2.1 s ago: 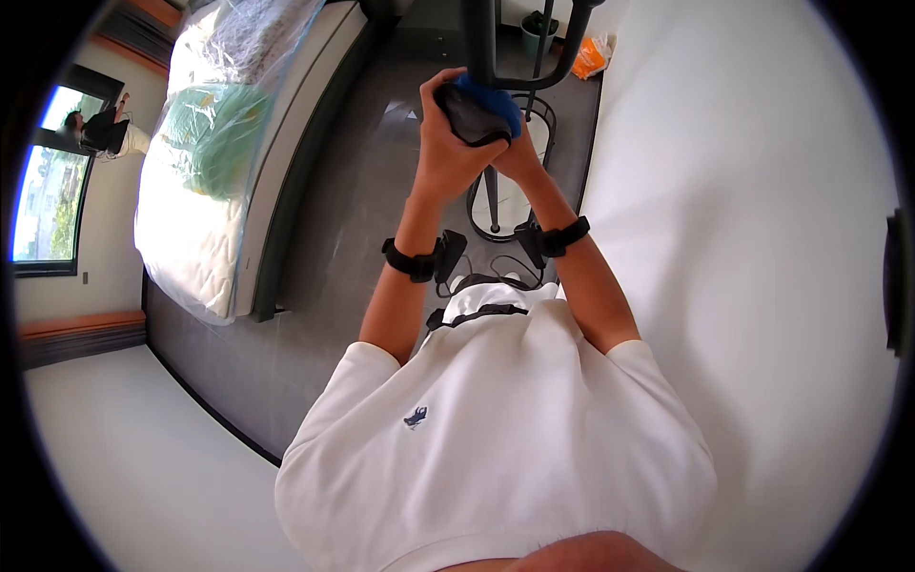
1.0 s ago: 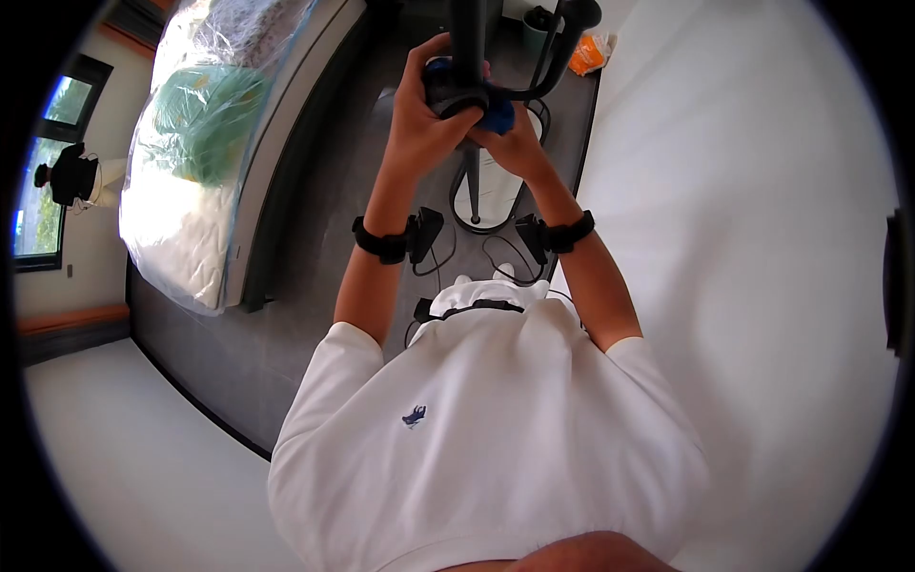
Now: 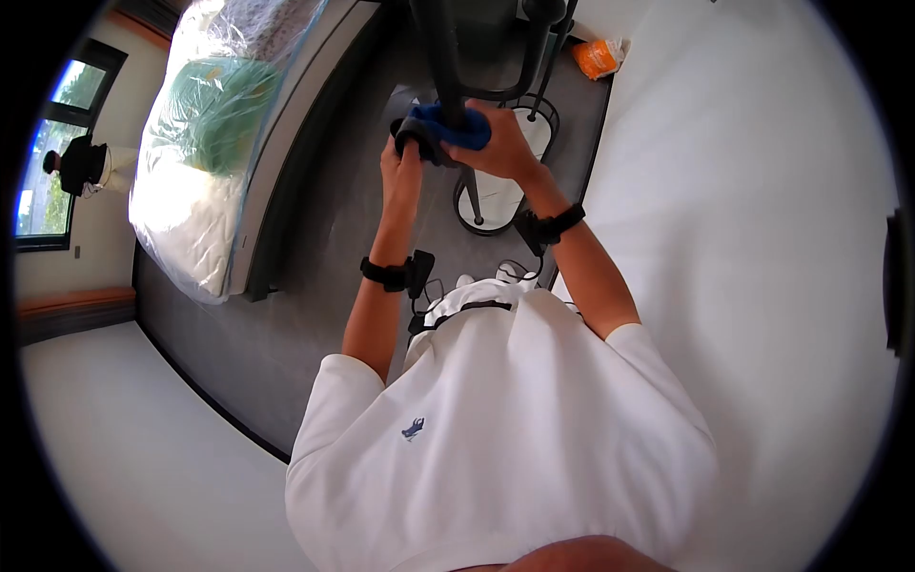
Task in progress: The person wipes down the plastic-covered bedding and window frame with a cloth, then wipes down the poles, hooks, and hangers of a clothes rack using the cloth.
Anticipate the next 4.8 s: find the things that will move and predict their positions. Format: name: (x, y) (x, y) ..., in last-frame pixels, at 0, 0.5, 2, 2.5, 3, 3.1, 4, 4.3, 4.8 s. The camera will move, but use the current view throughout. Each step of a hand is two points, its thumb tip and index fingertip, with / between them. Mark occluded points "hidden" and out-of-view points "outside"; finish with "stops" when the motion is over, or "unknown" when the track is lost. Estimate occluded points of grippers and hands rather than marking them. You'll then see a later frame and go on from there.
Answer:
blue and gray cloth: (440, 130) (383, 102) (383, 112) (548, 81) hidden outside hidden hidden hidden
left hand: (404, 113)/(413, 103) (353, 116)/(362, 106) (332, 94)/(354, 54) (301, 88)/(305, 45) (357, 57)/(366, 96) (348, 69)/(356, 105) (262, 143)/(279, 168) (287, 140)/(295, 174) (389, 99)/(379, 103)
right hand: (447, 128)/(456, 95) (409, 108)/(414, 66) (424, 158)/(436, 122) (722, 26)/outside unknown

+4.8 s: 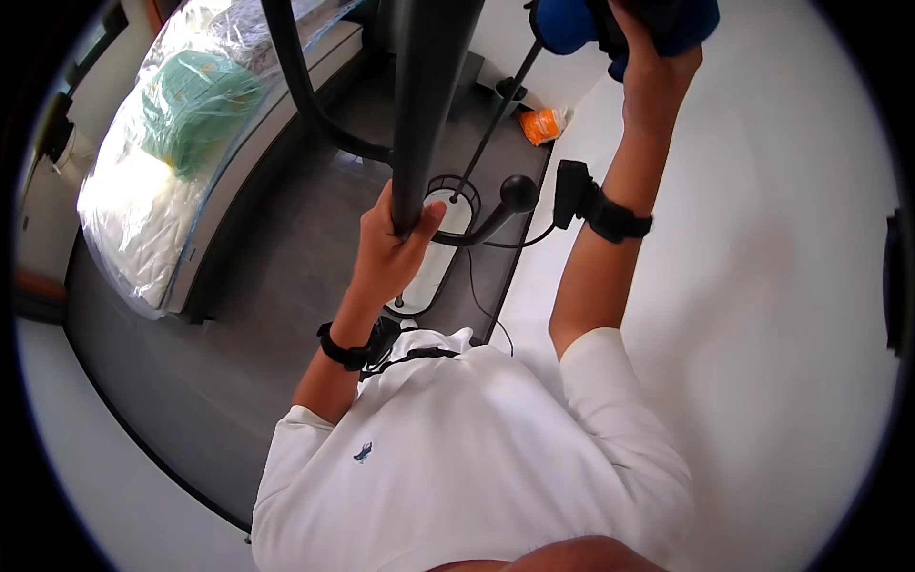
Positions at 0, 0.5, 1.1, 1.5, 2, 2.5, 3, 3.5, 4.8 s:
blue and gray cloth: (622, 24) (676, 128) (682, 228) outside (720, 31) (741, 52) outside outside outside
left hand: (441, 197)/(426, 195) (570, 164)/(570, 143) (585, 243)/(632, 193) outside outside outside (533, 12)/(534, 14) (541, 13)/(535, 18) (545, 10)/(542, 14)
right hand: (624, 30)/(650, 15) (630, 116)/(655, 109) (651, 222)/(675, 217) outside (733, 23)/(755, 4) (753, 12)/(789, 40) outside outside outside

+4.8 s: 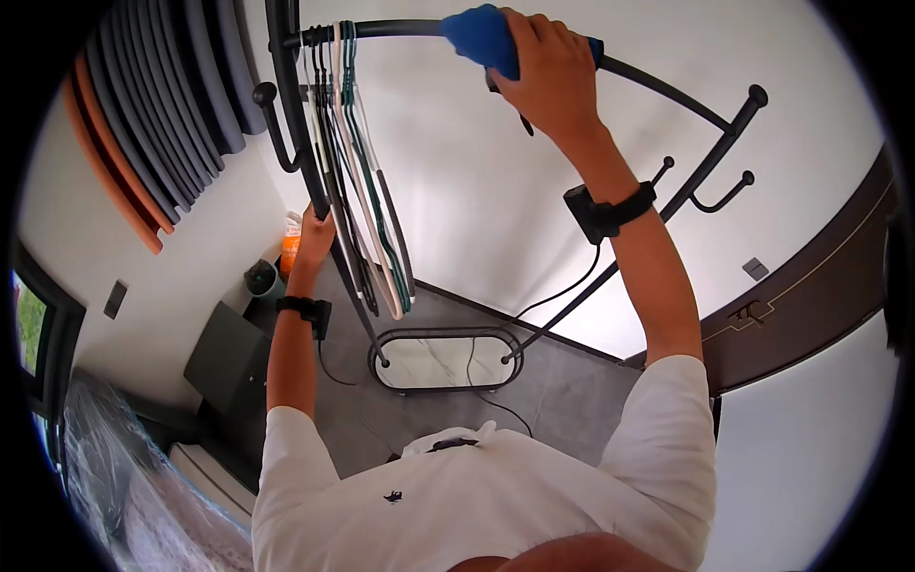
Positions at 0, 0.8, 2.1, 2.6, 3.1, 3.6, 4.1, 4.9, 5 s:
blue and gray cloth: (489, 40) (659, 84) (695, 223) (732, 198) (643, 240) (658, 179) (651, 196) stops
left hand: (333, 201)/(336, 206) (332, 195)/(331, 190) (659, 215)/(663, 208) (713, 203)/(703, 191) (610, 230)/(610, 234) (668, 140)/(668, 138) (672, 180)/(664, 172) (680, 175)/(676, 157) (688, 176)/(683, 160)
right hand: (511, 56)/(513, 15) (665, 96)/(679, 67) (691, 217)/(720, 214) (728, 186)/(739, 180) (622, 248)/(656, 230) (665, 212)/(693, 207) (659, 207)/(657, 209) (629, 238)/(643, 249) (623, 241)/(648, 251)

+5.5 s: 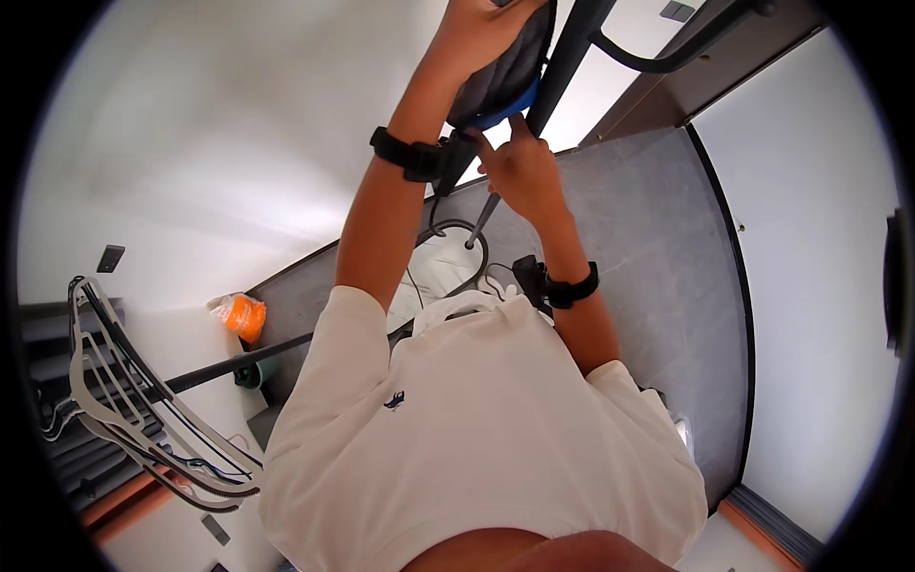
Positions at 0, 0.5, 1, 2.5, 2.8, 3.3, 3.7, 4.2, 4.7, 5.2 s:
blue and gray cloth: (508, 71) (525, 130) (559, 137) (530, 174) (541, 155) (518, 183) (523, 170) (549, 178) (343, 332) (151, 432)
left hand: outside/(542, 0) (521, 54)/(505, 48) (528, 106)/(529, 103) (496, 187)/(485, 176) (521, 208)/(500, 170) (523, 202)/(509, 157) (535, 188)/(509, 158) (559, 201)/(535, 144) (317, 331)/(321, 316) (140, 444)/(138, 411)
right hand: (473, 132)/(498, 131) (585, 144)/(596, 152) (599, 91)/(606, 78) (536, 169)/(531, 119) (536, 124)/(539, 95) (531, 148)/(516, 128) (533, 175)/(529, 147) (553, 195)/(588, 155) (366, 350)/(365, 324) (131, 333)/(145, 289)

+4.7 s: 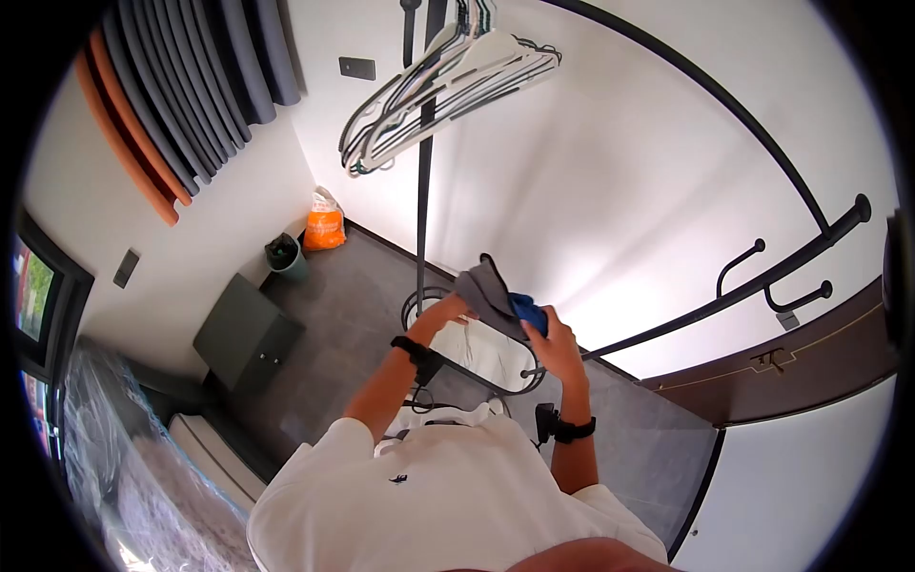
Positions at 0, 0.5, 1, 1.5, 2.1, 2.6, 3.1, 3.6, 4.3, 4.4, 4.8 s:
blue and gray cloth: (495, 299) (324, 135) (426, 144) (512, 158) (630, 209) (590, 189) (434, 164) (421, 104) (419, 16) (417, 23) (442, 28)
bunch of clothes hangers: (446, 93) (446, 93) (470, 60) (573, 90) (665, 168) (647, 163) (663, 213) stops
left hand: (466, 280)/(465, 279) (315, 119)/(334, 117) (429, 112)/(438, 80) (515, 127)/(546, 95) (637, 203)/(650, 153) (589, 186)/(615, 156) (436, 153)/(434, 120) (422, 105)/(389, 48) (425, 59)/(421, 8) (426, 66)/(412, 12) (434, 92)/(409, 43)
right hand: (524, 317)/(536, 305) (524, 109)/(516, 114) (495, 102)/(481, 93) (568, 150)/(557, 145) (660, 226)/(647, 221) (607, 192)/(598, 191) (466, 205)/(454, 207) (452, 146)/(460, 153) outside outside (417, 19)/outside

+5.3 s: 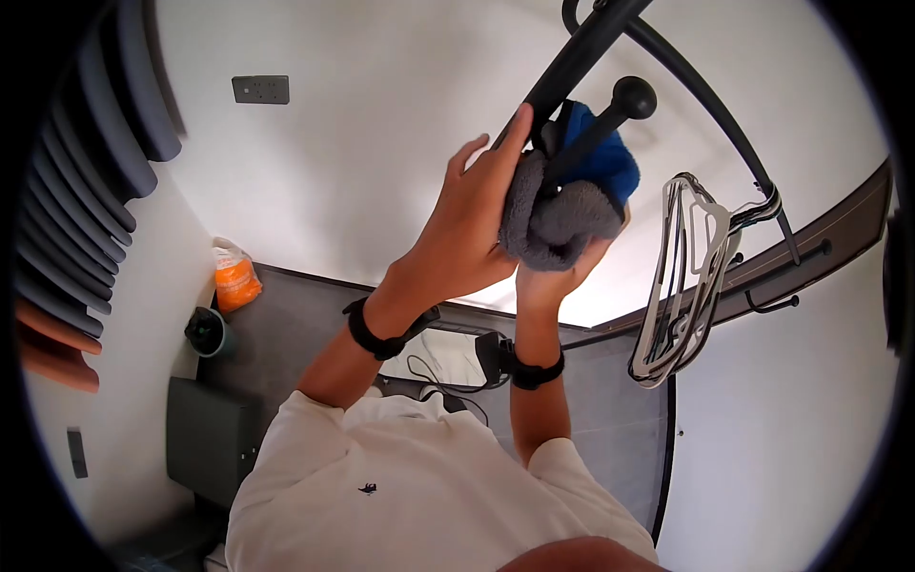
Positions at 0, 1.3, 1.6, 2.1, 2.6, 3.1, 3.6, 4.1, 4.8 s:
blue and gray cloth: (568, 193) (541, 173) (508, 185) (482, 218) (490, 201) (453, 130) outside outside (554, 8)
left hand: (535, 222)/(541, 115) (490, 197)/(483, 167) (459, 208)/(460, 183) (437, 222)/(441, 242) (452, 204)/(456, 219) (423, 72)/(439, 81) outside outside outside
right hand: (598, 194)/(618, 162) (586, 160)/(604, 124) (506, 191)/(568, 182) (492, 212)/(517, 184) (510, 203)/(530, 167) (490, 209)/(530, 201) (608, 93)/(576, 123) (605, 96)/(577, 118) (600, 86)/(571, 111)

